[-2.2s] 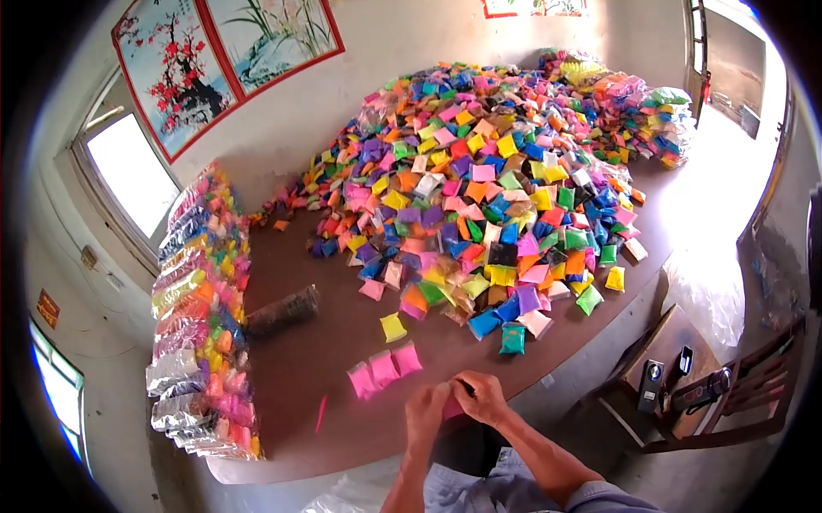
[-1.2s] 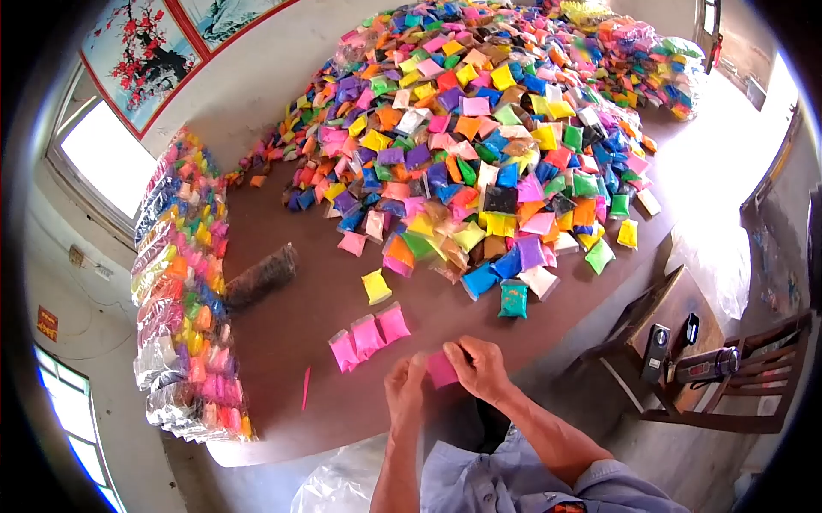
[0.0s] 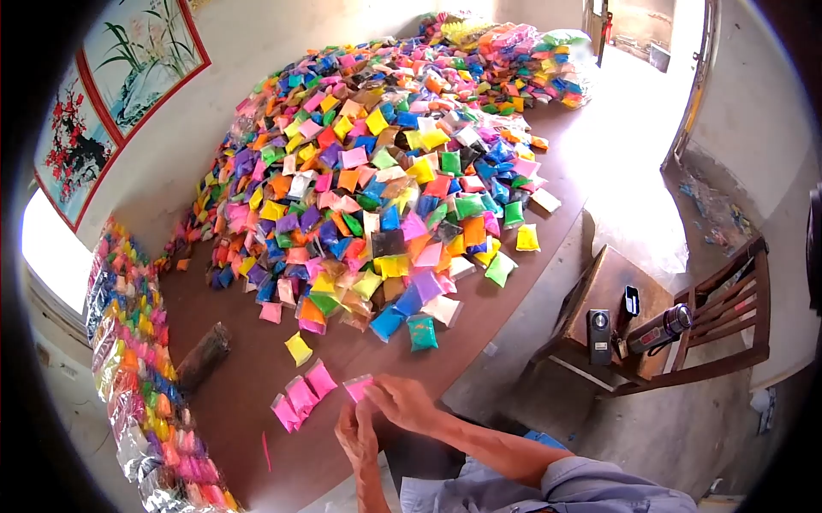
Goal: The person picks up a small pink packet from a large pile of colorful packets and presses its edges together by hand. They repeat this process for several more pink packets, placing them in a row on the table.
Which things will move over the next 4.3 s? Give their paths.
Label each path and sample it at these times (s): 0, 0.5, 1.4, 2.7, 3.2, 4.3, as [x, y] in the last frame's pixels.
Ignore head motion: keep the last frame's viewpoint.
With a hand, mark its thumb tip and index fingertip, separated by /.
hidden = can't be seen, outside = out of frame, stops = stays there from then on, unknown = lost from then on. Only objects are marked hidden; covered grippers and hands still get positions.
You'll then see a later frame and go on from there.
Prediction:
small pink packet: [360, 387] [360, 384] [362, 387] [368, 408] [370, 411] [375, 415]

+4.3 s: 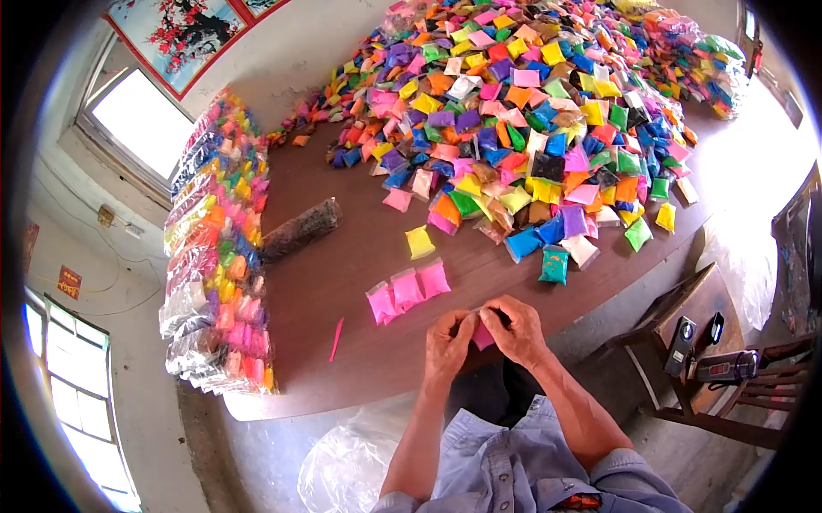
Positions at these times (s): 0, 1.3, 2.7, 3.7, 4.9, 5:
small pink packet: [482, 332] [481, 326] [476, 311] [482, 328] stops
left hand: [471, 316]/[474, 316] [476, 324]/[475, 333] [478, 323]/[478, 321] [474, 322]/[473, 325] [471, 320]/[471, 332] [469, 319]/[469, 333]

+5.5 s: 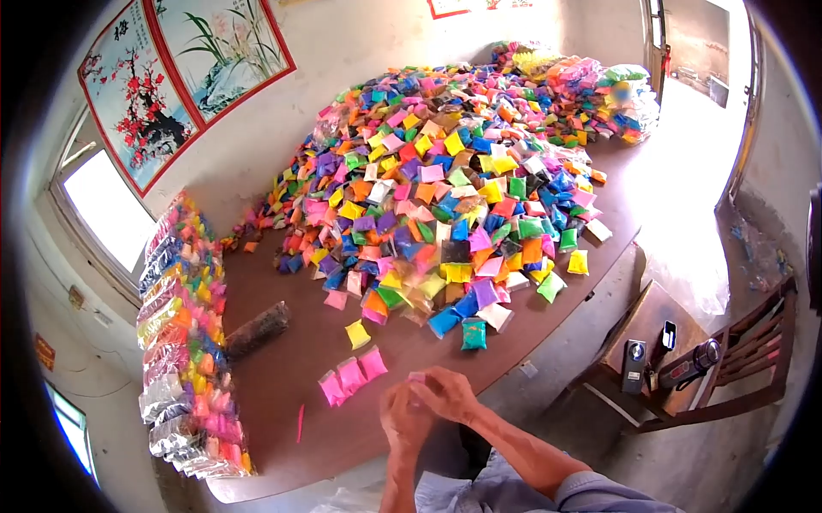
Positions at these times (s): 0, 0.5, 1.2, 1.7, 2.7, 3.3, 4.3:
small pink packet: [417, 386] [420, 394] [414, 390] [438, 402] [519, 389] [488, 398] [443, 428]
left hand: [417, 395]/[411, 386] [407, 391]/[407, 393] [401, 395]/[396, 393] [426, 396]/[423, 394] [502, 407]/[496, 402] [478, 416]/[477, 405] [425, 419]/[425, 419]
right hand: [418, 385]/[416, 376] [421, 381]/[418, 377] [421, 383]/[420, 378] [442, 396]/[440, 391] [532, 379]/[524, 377] [499, 392]/[495, 386] [451, 418]/[451, 415]

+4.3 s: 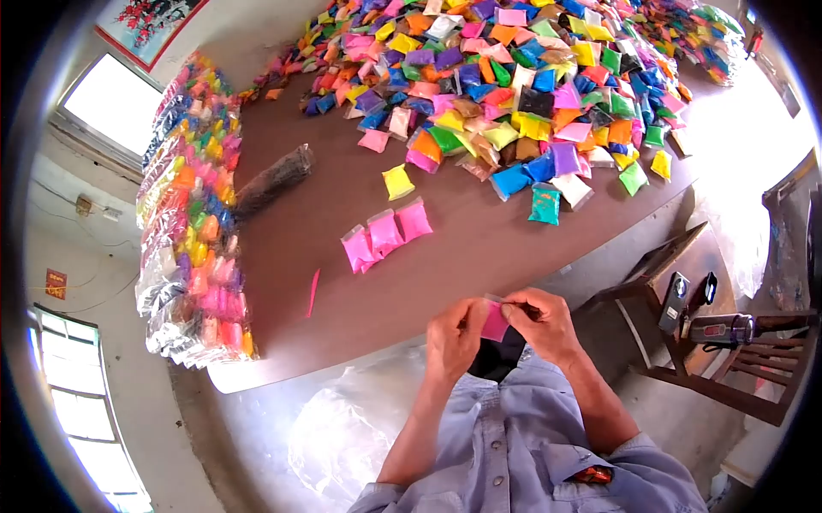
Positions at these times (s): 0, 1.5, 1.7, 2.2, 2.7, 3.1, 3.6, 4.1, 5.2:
small pink packet: [495, 319] [512, 288] [512, 290] [520, 287] [521, 287] [520, 287] [520, 288] [519, 287] [626, 276]
left hand: [476, 304]/[474, 303] [498, 303]/[500, 301] [490, 299]/[491, 298] [495, 295]/[496, 292] [500, 291]/[499, 290] [500, 290]/[500, 290] [502, 290]/[502, 290] [510, 294]/[505, 302] [534, 296]/[528, 304]
right hand: [507, 307]/[506, 304] [518, 297]/[517, 311] [520, 297]/[518, 309] [526, 297]/[524, 309] [526, 293]/[526, 311] [525, 296]/[524, 311] [524, 297]/[524, 312] [524, 297]/[524, 314] [632, 286]/[624, 292]

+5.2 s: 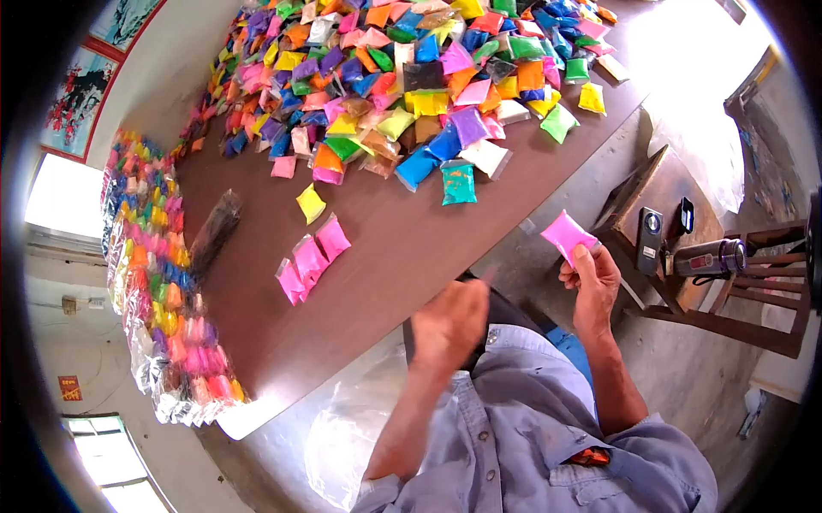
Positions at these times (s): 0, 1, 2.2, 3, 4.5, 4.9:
small pink packet: [569, 239] [468, 281] [448, 276] [434, 275] stops
left hand: [465, 287]/[461, 297] [443, 282]/[439, 282] [413, 282]/[411, 285] [426, 294]/[422, 294] [430, 293]/[425, 292] [414, 283]/[413, 286]
right hand: [578, 249]/[571, 256] [482, 286]/[488, 283] [461, 273]/[468, 279] [452, 286]/[465, 274] [454, 277]/[457, 276] [451, 276]/[453, 281]

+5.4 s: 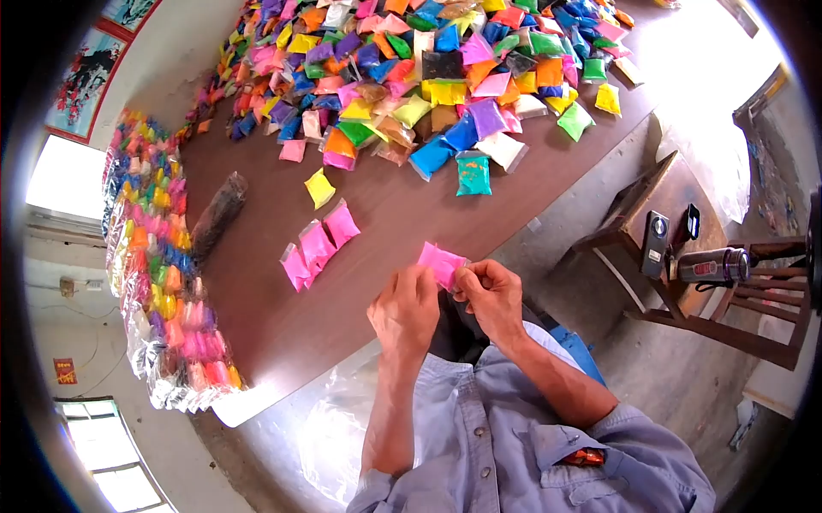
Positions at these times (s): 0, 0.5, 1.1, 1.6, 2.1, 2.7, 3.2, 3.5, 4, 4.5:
small pink packet: [442, 265] [442, 264] [444, 265] [442, 269] [448, 272] [413, 257] [408, 261] [407, 261] [400, 253] [313, 233]
thin pink plastic tool: hidden hidden [406, 270] [408, 266] [382, 272] [272, 327] stops
left hand: [428, 274]/[425, 279] [432, 290]/[429, 294] [411, 282]/[408, 283] [410, 274]/[407, 277] [378, 282]/[376, 283] [270, 333]/[273, 337] stops
right hand: [460, 270]/[460, 277] [463, 267]/[462, 276] [466, 270]/[463, 279] [460, 275]/[461, 282] [471, 274]/[473, 277] [429, 270]/[425, 240] [422, 296]/[419, 250] [413, 301]/[413, 257] [417, 272]/[406, 249] [344, 232]/[332, 224]

